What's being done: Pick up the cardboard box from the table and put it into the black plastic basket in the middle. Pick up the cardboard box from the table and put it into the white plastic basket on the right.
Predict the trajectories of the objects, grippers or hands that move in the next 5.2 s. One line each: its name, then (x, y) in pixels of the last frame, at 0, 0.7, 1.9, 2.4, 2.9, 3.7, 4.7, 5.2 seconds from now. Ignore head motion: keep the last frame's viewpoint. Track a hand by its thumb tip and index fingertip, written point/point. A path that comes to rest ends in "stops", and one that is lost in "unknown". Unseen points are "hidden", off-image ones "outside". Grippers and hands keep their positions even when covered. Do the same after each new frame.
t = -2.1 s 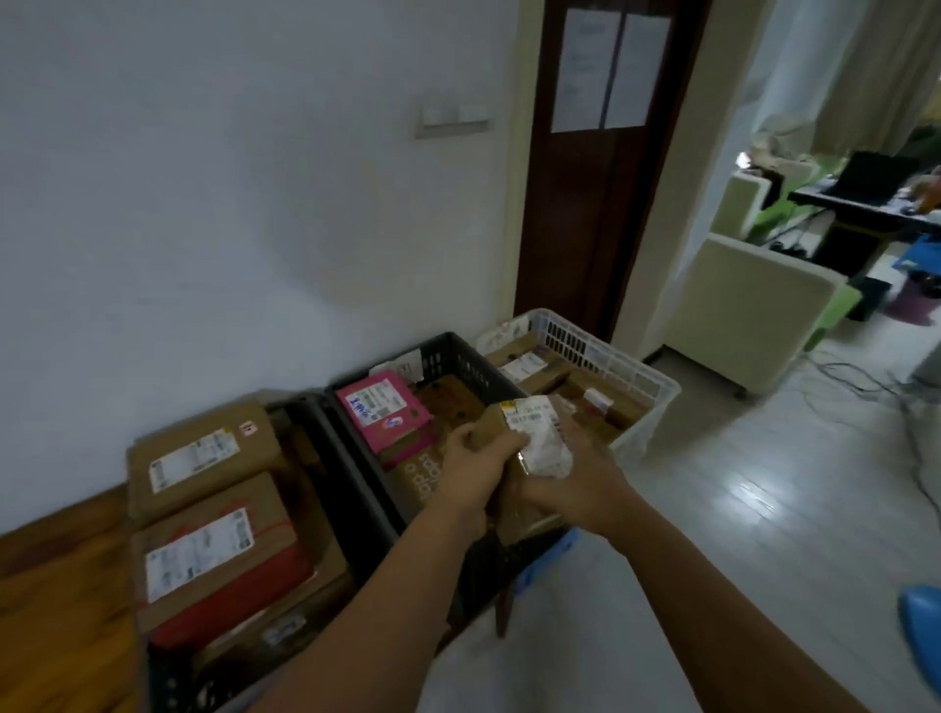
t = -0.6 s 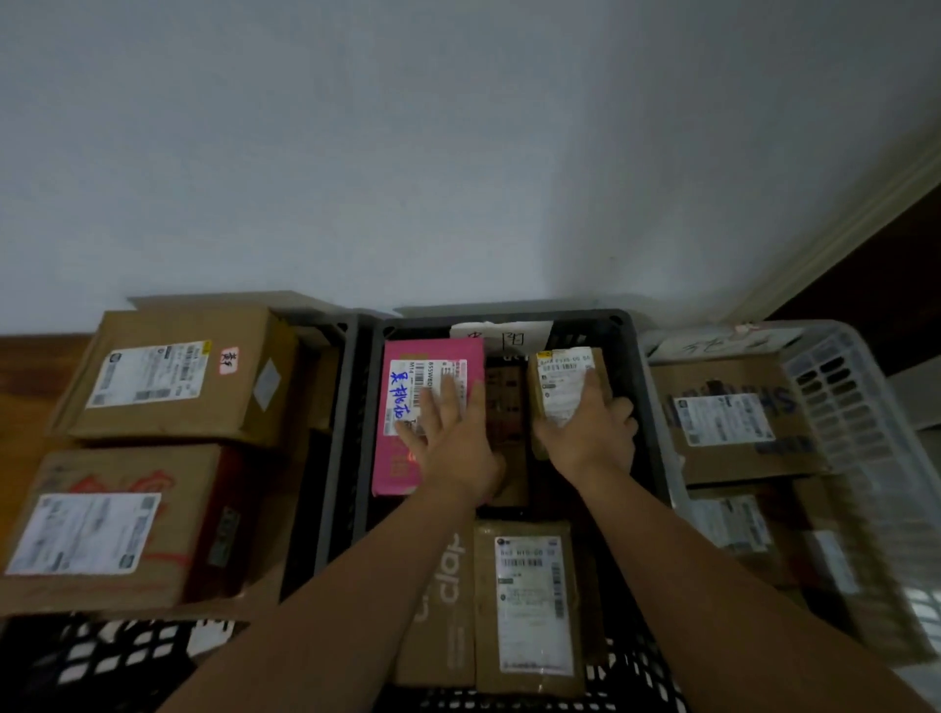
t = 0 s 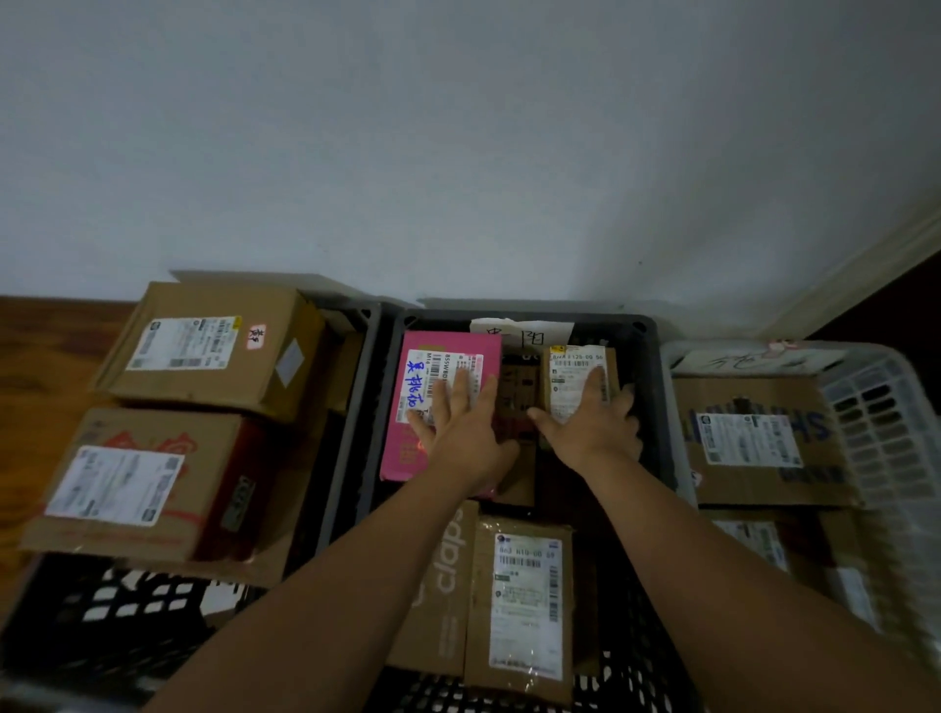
small taped cardboard box with white label: (578, 387) (579, 489) hidden hidden hidden hidden hidden hidden
left hand: (511, 444)/(486, 368) (108, 462)/(104, 403) unknown
right hand: (531, 407)/(604, 363) (72, 441)/(183, 316) unknown

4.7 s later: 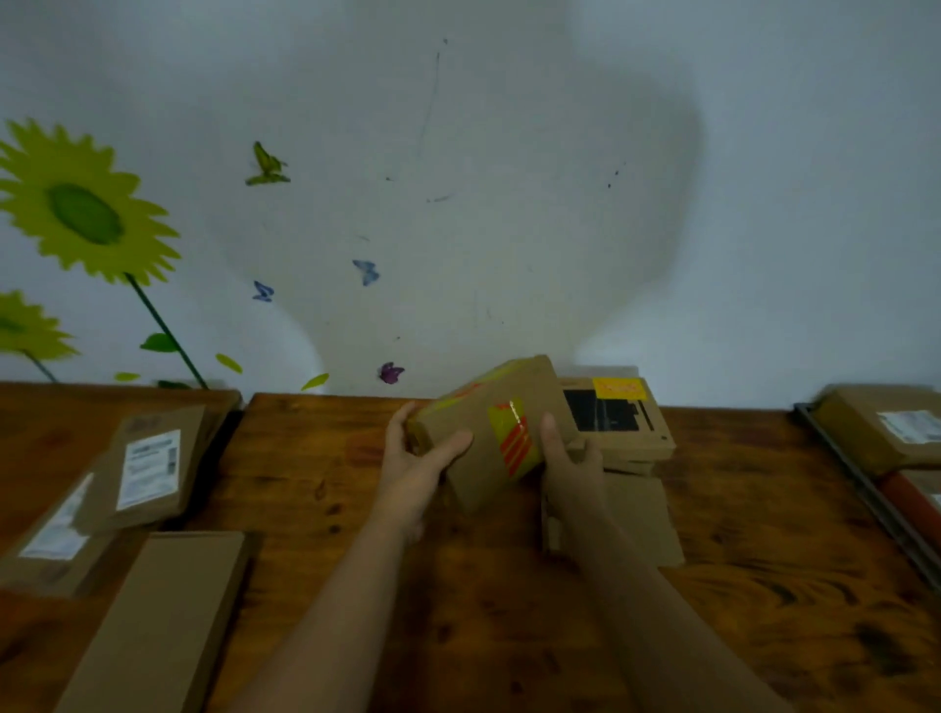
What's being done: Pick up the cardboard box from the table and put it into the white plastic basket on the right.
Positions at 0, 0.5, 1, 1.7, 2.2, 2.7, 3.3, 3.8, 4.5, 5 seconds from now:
cardboard box with yellow and red tape: (493, 431) (541, 373) (541, 379) (557, 363) (514, 385) (505, 343) (524, 343) (555, 370) (670, 436) (815, 534)
left hand: (470, 438)/(422, 404) (540, 408)/(474, 365) (526, 406)/(510, 386) (567, 427)/(507, 354) (499, 373)/(454, 350) (490, 359)/(430, 354) (496, 364)/(479, 359) (538, 390)/(504, 367) (661, 474)/(640, 391) unknown
right hand: (540, 418)/(576, 435) (535, 365)/(591, 381) (548, 389)/(556, 370) (545, 381)/(576, 356) (550, 377)/(552, 361) (547, 355)/(561, 341) (565, 359)/(578, 338) (589, 386)/(582, 343) (720, 474)/(698, 410) (892, 546)/(850, 534)

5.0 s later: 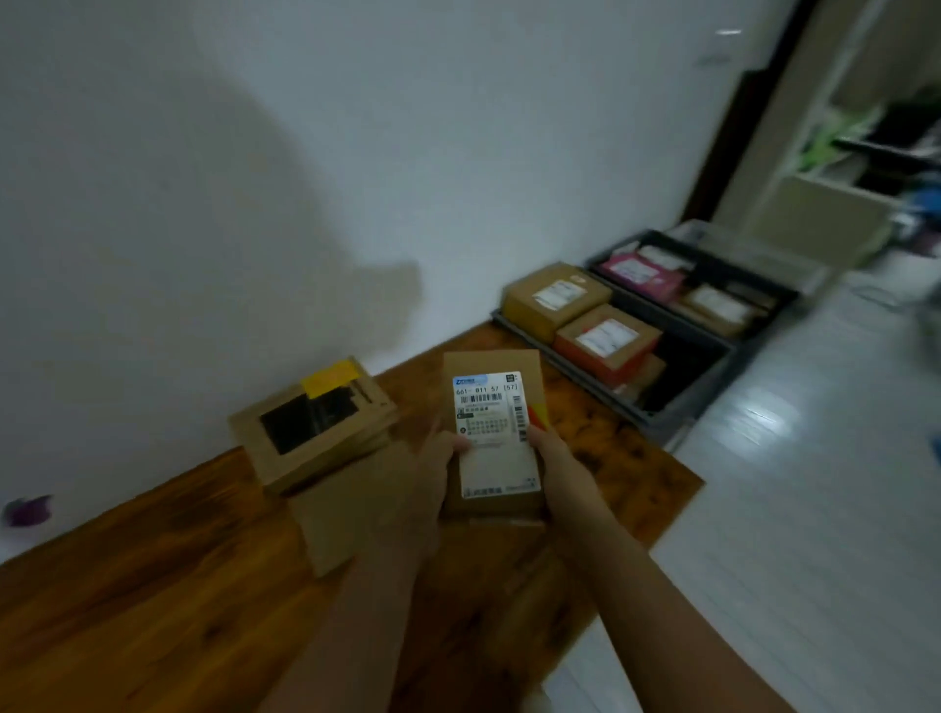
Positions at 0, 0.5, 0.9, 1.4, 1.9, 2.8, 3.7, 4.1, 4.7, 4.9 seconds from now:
cardboard box with yellow and red tape: (494, 434) (817, 465) outside outside outside (840, 199) (764, 266) (750, 272) stops
right hand: (521, 423)/(505, 424) (896, 466)/(858, 450) outside outside outside (845, 192)/(831, 197) (762, 266)/(747, 274) (750, 270)/(736, 283) (750, 281)/(741, 285) (748, 279)/(739, 286)

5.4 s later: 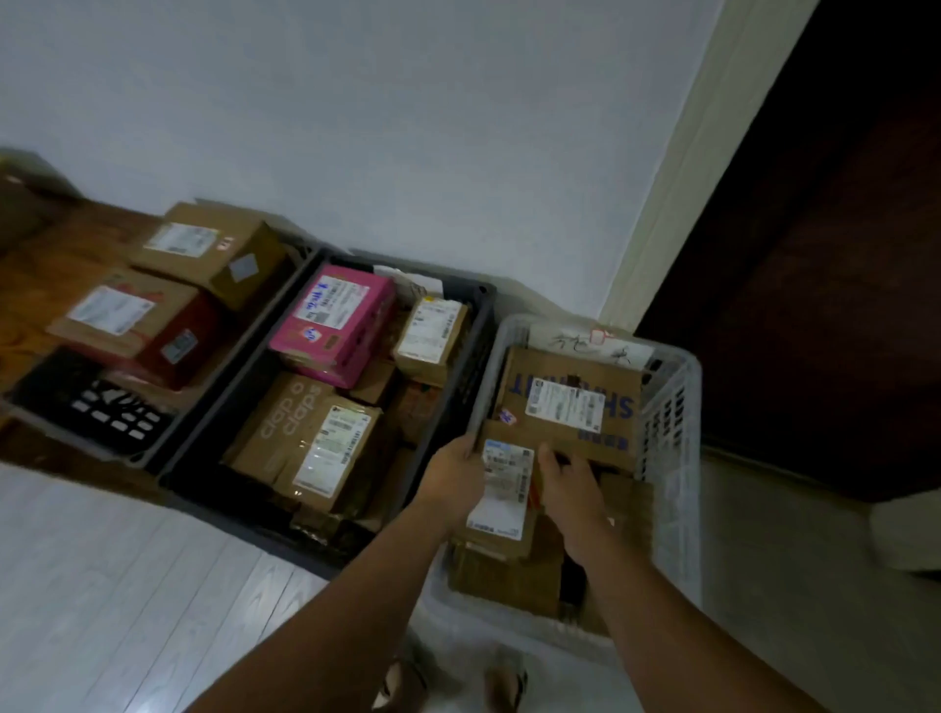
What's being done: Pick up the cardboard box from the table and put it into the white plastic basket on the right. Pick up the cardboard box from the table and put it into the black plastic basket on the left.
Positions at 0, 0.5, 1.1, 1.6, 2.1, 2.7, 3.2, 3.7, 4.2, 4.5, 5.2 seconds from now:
cardboard box with yellow and red tape: (503, 492) (456, 544) hidden hidden hidden hidden hidden hidden hidden hidden hidden
left hand: (478, 458)/(486, 444) (215, 398)/(229, 374) outside outside outside outside outside outside outside outside outside
right hand: (544, 441)/(567, 447) (297, 342)/(352, 322) outside outside outside outside outside outside outside outside outside

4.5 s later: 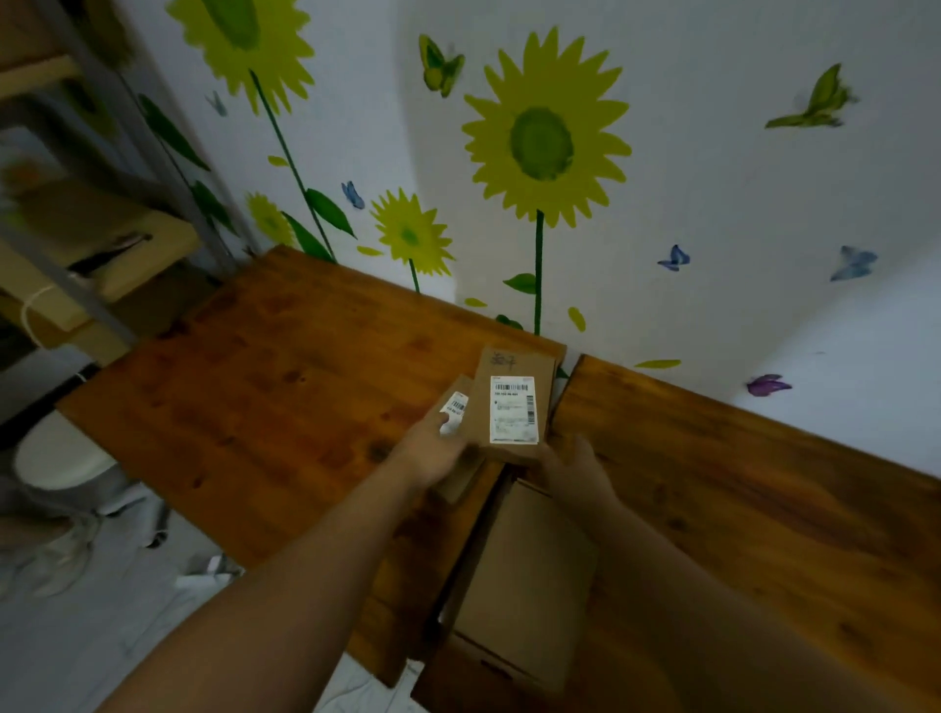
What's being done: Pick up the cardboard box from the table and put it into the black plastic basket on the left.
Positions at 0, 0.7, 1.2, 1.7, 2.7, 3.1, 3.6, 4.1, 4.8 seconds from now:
flat cardboard box with handwriting above its label: (512, 403) (515, 401) (518, 397) (592, 494) (870, 690) (886, 685) (883, 644) outside hidden
left hand: (473, 426)/(458, 415) (486, 405)/(488, 405) (472, 348)/(476, 381) (515, 428)/(529, 452) (848, 597)/(868, 657) (832, 582)/(855, 631) (720, 591)/(739, 627) (739, 644)/(770, 672) unknown
right hand: (540, 444)/(562, 435) (530, 422)/(541, 412) (533, 439)/(554, 418) (646, 505)/(633, 486) outside outside outside outside unknown

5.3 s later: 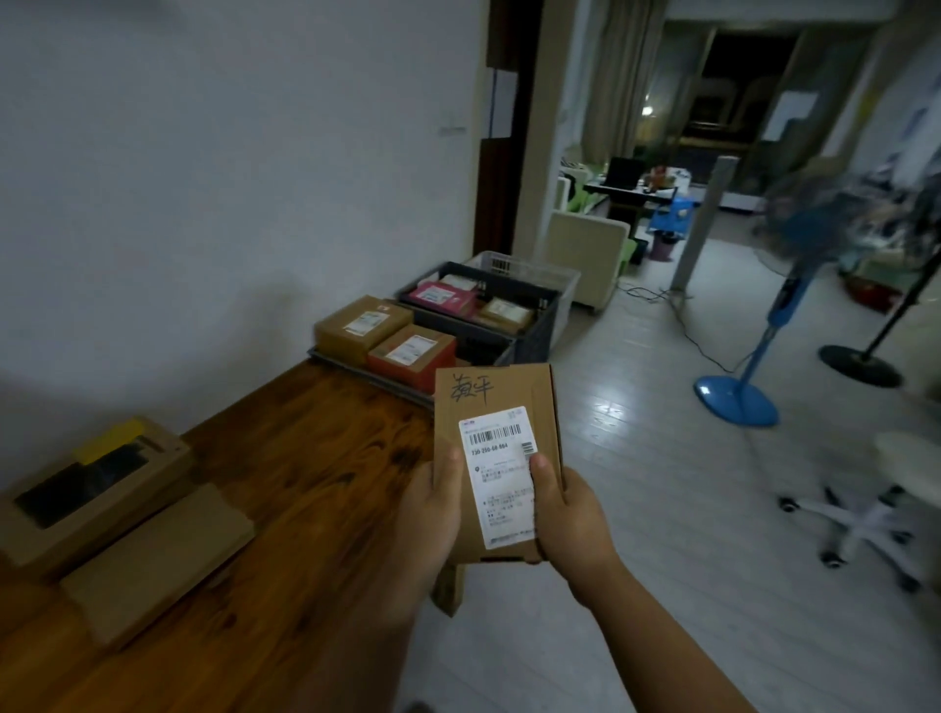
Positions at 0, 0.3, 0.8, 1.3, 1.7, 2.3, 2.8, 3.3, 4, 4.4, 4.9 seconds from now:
flat cardboard box with handwriting above its label: (497, 465) (532, 380) (561, 330) (530, 287) (500, 268) (448, 303) (433, 336) (433, 343) (446, 320) hidden hidden
left hand: (459, 442)/(477, 458) (502, 355)/(514, 370) (544, 320)/(550, 334) (510, 301)/(523, 301) (488, 299)/(494, 304) (440, 317)/(432, 322) (439, 331)/(417, 323) (440, 331)/(416, 323) (423, 317)/(403, 319) (404, 310)/(378, 317) (399, 456)/(345, 494)
right hand: (535, 453)/(525, 487) (563, 370)/(556, 406) (579, 321)/(575, 342) (545, 295)/(543, 296) (505, 267)/(509, 269) (445, 307)/(449, 308) (430, 341)/(435, 346) (435, 348)/(435, 352) (424, 307)/(423, 309) (387, 282)/(378, 285) (385, 412)/(334, 407)

